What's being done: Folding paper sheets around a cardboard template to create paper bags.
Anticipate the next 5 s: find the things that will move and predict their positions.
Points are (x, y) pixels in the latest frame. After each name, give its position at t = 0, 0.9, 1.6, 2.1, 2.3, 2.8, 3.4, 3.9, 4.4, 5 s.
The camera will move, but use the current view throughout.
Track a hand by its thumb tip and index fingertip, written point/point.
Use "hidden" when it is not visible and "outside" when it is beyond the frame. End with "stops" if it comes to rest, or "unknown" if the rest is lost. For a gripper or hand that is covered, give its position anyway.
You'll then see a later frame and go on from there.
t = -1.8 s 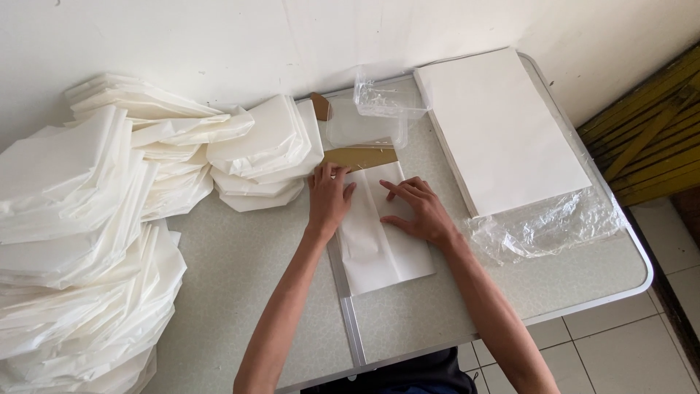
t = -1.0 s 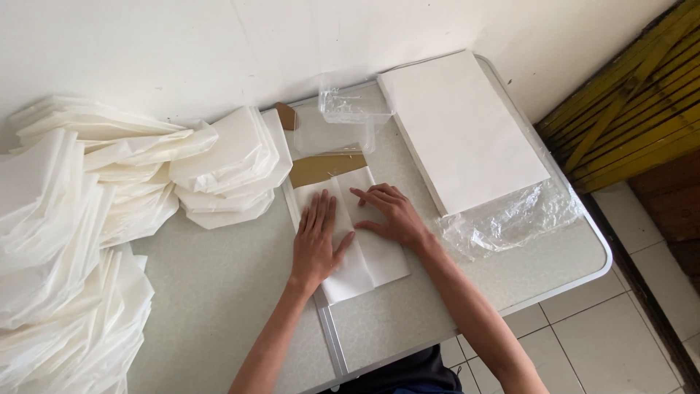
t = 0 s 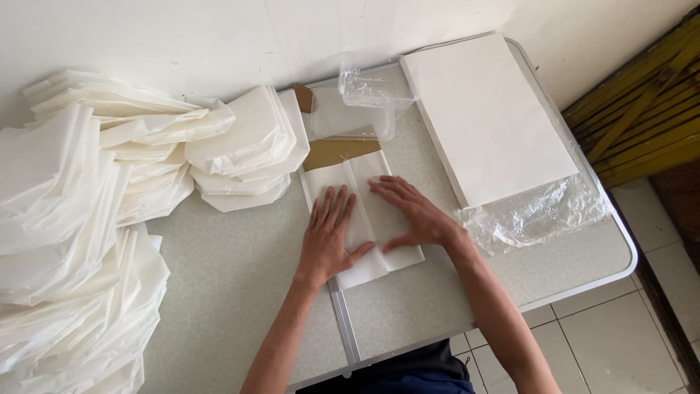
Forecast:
left hand: (375, 246)/(355, 198) (381, 254)/(361, 203) (382, 260)/(360, 202) (362, 205)/(344, 174) stops
right hand: (380, 255)/(368, 186) (386, 278)/(373, 186) (386, 280)/(371, 187) (388, 280)/(372, 186) (388, 281)/(371, 186) (377, 226)/(377, 164) (362, 186)/(355, 157) stops

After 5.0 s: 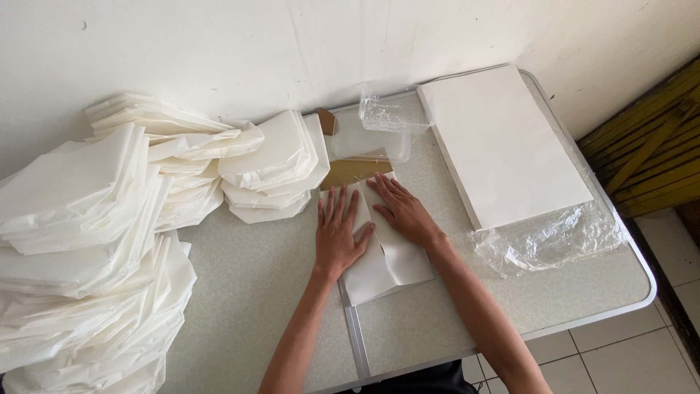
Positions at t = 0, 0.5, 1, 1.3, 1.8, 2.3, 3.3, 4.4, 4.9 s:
left hand: (375, 225)/(358, 192) (384, 229)/(361, 191) (382, 230)/(358, 191) (373, 222)/(361, 196) (390, 261)/(367, 213) (395, 273)/(366, 214) (368, 210)/(358, 186) (379, 206)/(362, 190) (366, 192)/(359, 187)
right hand: (374, 206)/(372, 179) (376, 205)/(374, 176) (375, 207)/(374, 177) (376, 206)/(374, 177) (376, 205)/(373, 178) (377, 206)/(375, 180) (378, 205)/(373, 179) (376, 207)/(373, 183) (362, 238)/(379, 183)

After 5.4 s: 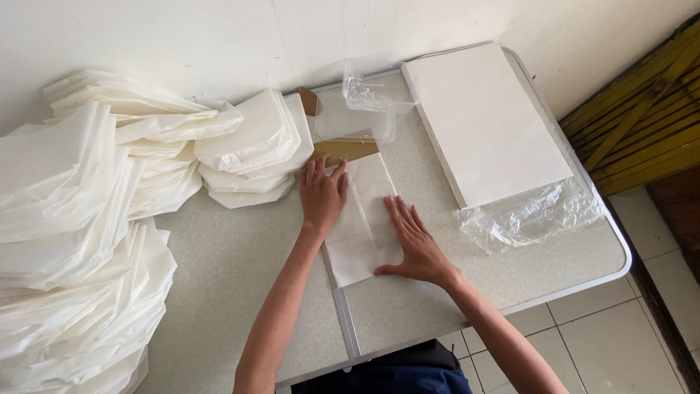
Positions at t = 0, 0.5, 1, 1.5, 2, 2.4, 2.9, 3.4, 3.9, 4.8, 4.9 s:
white paper sheet wrapped around a brown cardboard template: (361, 211) (359, 210) (365, 225) (368, 200) (365, 189) (369, 188) (380, 175) (369, 212) (370, 213) (371, 226) (373, 227)
left hand: (346, 174)/(344, 165) (322, 193)/(305, 179) (346, 211)/(311, 217) (328, 206)/(331, 200) (338, 210)/(319, 182) (337, 218)/(306, 183) (338, 254)/(335, 207) (323, 214)/(309, 194) (337, 215)/(332, 197) (391, 194)/(388, 176) (390, 197)/(389, 179)
right hand: (371, 278)/(387, 200) (395, 193)/(410, 156) (390, 184)/(396, 158) (407, 183)/(411, 153) (405, 185)/(420, 157) (412, 183)/(426, 151) (426, 175)/(447, 147) (398, 194)/(405, 153) (402, 204)/(399, 160) (403, 188)/(414, 152) (402, 188)/(413, 152)

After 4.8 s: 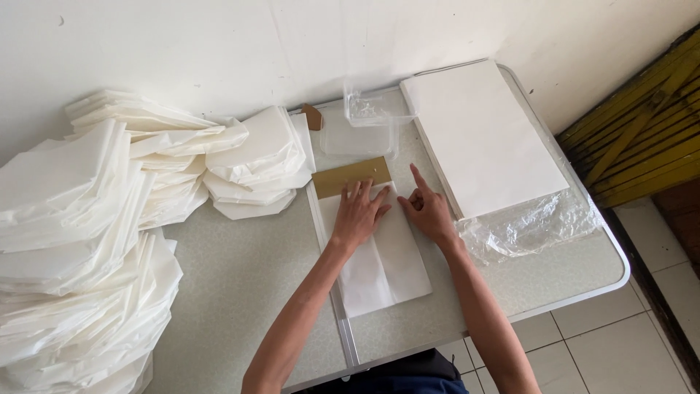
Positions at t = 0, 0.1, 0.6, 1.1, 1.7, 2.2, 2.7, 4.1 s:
white paper sheet wrapped around a brown cardboard template: (371, 236) (372, 238) (376, 244) (373, 236) (369, 231) (363, 221) stops
left hand: (391, 205)/(388, 188) (390, 208)/(388, 191) (391, 217)/(390, 199) (382, 211)/(385, 190) (372, 197)/(387, 181) (369, 188)/(385, 174) (339, 202)/(335, 182) (348, 237)/(349, 215)
right hand: (402, 200)/(412, 165) (401, 200)/(411, 166) (407, 192)/(404, 160) (395, 164)/(394, 126) (389, 194)/(403, 149) (408, 283)/(420, 208) (366, 216)/(355, 183) (372, 282)/(354, 229)

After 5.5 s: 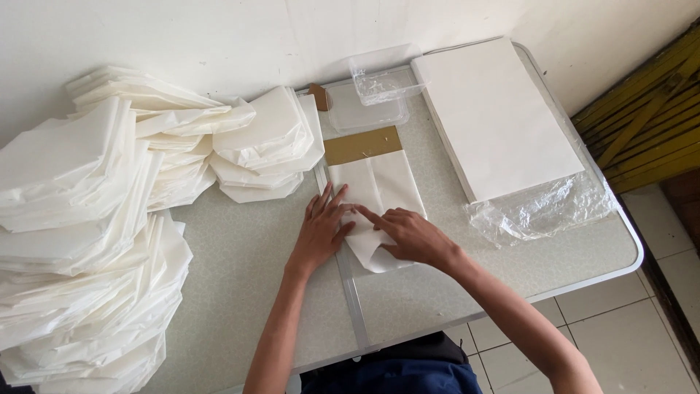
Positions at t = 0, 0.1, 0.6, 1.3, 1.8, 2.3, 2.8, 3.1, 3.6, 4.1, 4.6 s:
left hand: (356, 222)/(358, 210) (349, 219)/(352, 217) (349, 213)/(349, 219) (366, 230)/(352, 211) (364, 232)/(352, 212) (365, 230)/(353, 210) (365, 231)/(354, 208) (362, 232)/(357, 212) (361, 232)/(381, 208) (383, 208)/(383, 197) (388, 190)/(369, 187)
right hand: (384, 244)/(358, 210) (382, 236)/(359, 199) (384, 214)/(384, 163) (381, 205)/(368, 164) (379, 201)/(368, 166) (353, 226)/(344, 174) (367, 200)/(370, 144) (384, 172)/(391, 143) (415, 217)/(406, 185) (416, 212)/(407, 187) (407, 206)/(415, 173)

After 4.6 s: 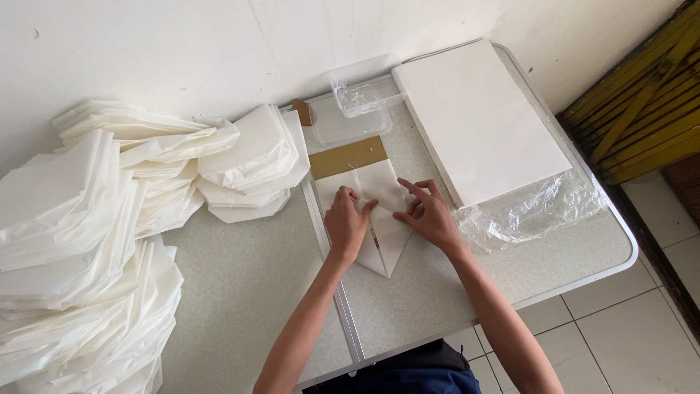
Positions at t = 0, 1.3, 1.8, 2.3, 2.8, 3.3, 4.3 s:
left hand: (374, 201)/(355, 198) (352, 179)/(352, 187) (351, 219)/(347, 209) (341, 230)/(343, 203) (341, 238)/(325, 195) (341, 238)/(333, 198) (377, 274)/(351, 233)
right hand: (394, 215)/(400, 182) (393, 212)/(394, 169) (380, 212)/(379, 181) (377, 212)/(360, 192) (365, 223)/(349, 198) (362, 213)/(360, 176) (377, 259)/(379, 197)

